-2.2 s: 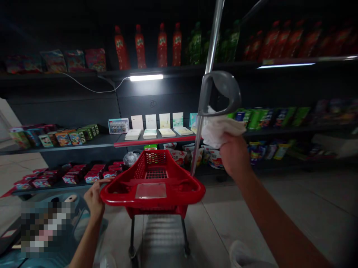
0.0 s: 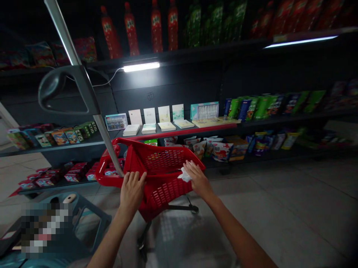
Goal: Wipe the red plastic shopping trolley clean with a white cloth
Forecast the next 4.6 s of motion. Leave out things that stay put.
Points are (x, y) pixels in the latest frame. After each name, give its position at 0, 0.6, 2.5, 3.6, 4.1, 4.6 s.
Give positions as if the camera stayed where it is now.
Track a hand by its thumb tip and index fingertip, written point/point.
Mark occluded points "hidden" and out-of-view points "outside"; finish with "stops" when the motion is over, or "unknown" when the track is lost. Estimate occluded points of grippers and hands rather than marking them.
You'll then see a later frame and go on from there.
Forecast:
white cloth: (185, 175) hidden hidden hidden hidden (193, 186)
left hand: (143, 181)/(146, 173) (141, 180)/(148, 171) (146, 178)/(153, 167) (145, 180)/(153, 168) (146, 179)/(153, 168) (148, 180)/(151, 170)

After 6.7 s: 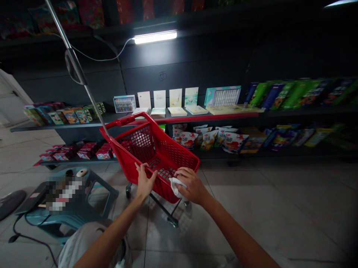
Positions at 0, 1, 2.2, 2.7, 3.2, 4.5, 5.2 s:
red plastic shopping trolley: (154, 159) (161, 160) (162, 161) (165, 160) (169, 169) (162, 173) (166, 172)
white cloth: (177, 186) (204, 183) (207, 182) (209, 186) (207, 171) (153, 144) hidden
left hand: (155, 171)/(150, 166) (159, 171)/(154, 165) (160, 171)/(155, 166) (155, 172)/(151, 166) (149, 174)/(149, 170) (141, 171)/(144, 168) (143, 172)/(146, 168)
right hand: (177, 184)/(174, 181) (206, 182)/(205, 180) (204, 184)/(209, 182) (211, 182)/(210, 180) (207, 174)/(207, 169) (158, 148)/(152, 141) unknown

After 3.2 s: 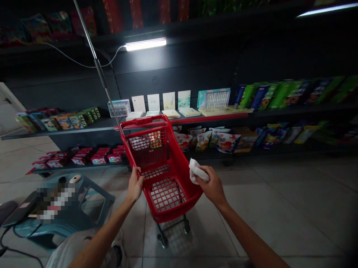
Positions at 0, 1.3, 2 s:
red plastic shopping trolley: (161, 171) (154, 176) (158, 175)
white cloth: (197, 172) (146, 147) hidden
left hand: (142, 178)/(142, 173) (133, 175)/(137, 171) (136, 176)/(139, 171)
right hand: (197, 175)/(197, 170) (150, 151)/(144, 144) unknown

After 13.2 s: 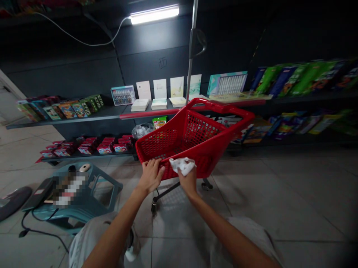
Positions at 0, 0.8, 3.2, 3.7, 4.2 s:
left hand: (163, 167)/(163, 161) (161, 167)/(159, 161) (155, 156)/(153, 162) (162, 155)/(159, 158) (163, 157)/(160, 159)

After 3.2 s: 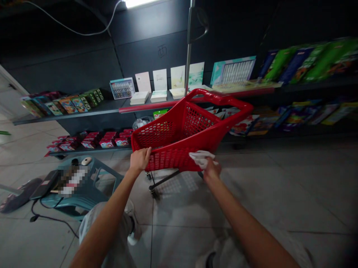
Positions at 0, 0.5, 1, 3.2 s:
left hand: (151, 149)/(149, 155) (158, 149)/(156, 152) (158, 150)/(156, 153) (150, 148)/(148, 151)

